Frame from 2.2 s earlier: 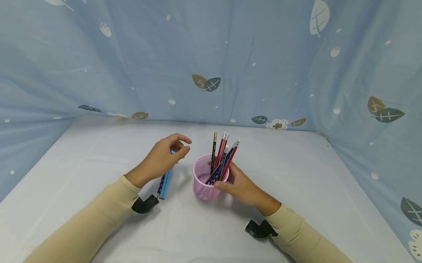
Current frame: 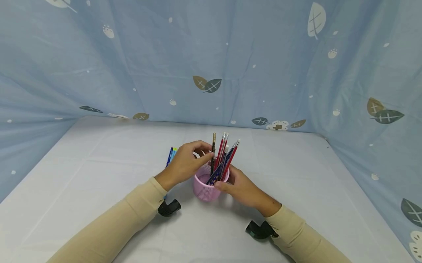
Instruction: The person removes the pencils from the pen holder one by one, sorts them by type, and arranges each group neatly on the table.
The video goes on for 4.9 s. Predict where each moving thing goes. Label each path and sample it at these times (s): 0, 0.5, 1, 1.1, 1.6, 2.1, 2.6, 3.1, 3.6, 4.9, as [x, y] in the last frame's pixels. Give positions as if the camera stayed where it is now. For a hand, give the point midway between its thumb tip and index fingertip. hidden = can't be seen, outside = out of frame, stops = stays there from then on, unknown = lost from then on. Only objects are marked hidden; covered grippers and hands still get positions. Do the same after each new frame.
black pencil with gold end: [213, 155] [212, 155] [211, 154] [210, 153] [198, 139] [178, 129] [177, 138] [172, 143] [165, 158] [162, 172]
left hand: [212, 154] [212, 151] [210, 148] [210, 146] [193, 125] [169, 107] [172, 111] [170, 119] [168, 138] [166, 152]

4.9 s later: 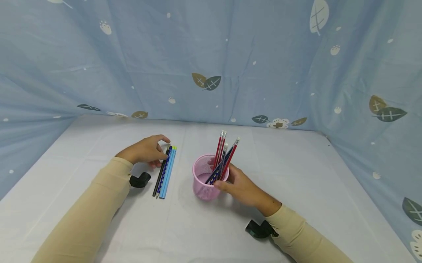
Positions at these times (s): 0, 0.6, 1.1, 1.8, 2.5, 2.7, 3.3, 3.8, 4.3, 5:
blue dotted pencil with red end: [220, 167] [220, 167] [220, 167] [220, 167] [221, 167] [221, 166] [222, 166] [223, 165] [224, 164] [217, 155]
left hand: [166, 151] [178, 136] [197, 143] [214, 164] [218, 171] [218, 170] [220, 172] [218, 175] [218, 174] [216, 160]

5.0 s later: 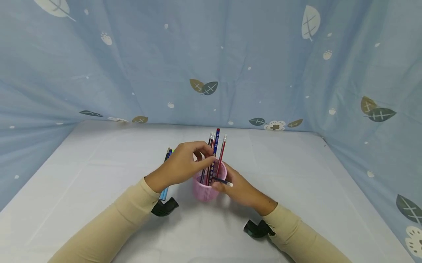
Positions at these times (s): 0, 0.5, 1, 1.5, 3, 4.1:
blue dotted pencil with red end: [214, 156] [195, 135] [181, 132] [173, 135] [159, 168] [161, 170]
left hand: [213, 161] [195, 140] [180, 122] [171, 123] [161, 159] [163, 153]

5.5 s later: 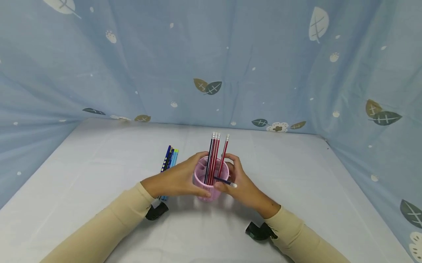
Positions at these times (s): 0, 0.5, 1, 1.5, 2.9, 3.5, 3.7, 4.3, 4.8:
navy striped pencil with white eraser: [222, 180] [225, 178] [227, 177] [229, 176] [252, 157] [253, 161] [247, 166] [238, 176] [236, 179]
right hand: [217, 169] [221, 172] [222, 181] [224, 181] [252, 154] [253, 149] [245, 151] [235, 165] [231, 170]

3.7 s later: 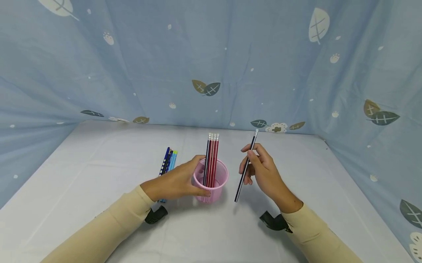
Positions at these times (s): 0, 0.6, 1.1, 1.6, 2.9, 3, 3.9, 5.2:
navy striped pencil with white eraser: [246, 167] [237, 177] [235, 180] [234, 185] [235, 187] stops
right hand: [243, 152] [234, 166] [230, 171] [231, 171] [229, 177] [228, 177] [226, 155] [213, 161]

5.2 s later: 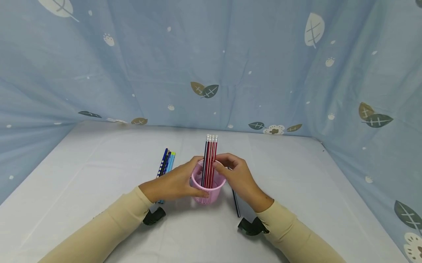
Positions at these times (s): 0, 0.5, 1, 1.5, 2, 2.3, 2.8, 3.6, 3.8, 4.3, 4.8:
red striped pencil with white eraser: [214, 161] [217, 162] [225, 157] [240, 149] [239, 152] [240, 152] [236, 157] [230, 167] [230, 169] [228, 172] [226, 175]
right hand: [211, 162] [214, 162] [223, 154] [241, 145] [241, 144] [240, 143] [236, 143] [228, 152] [227, 153] [224, 157] [220, 159]

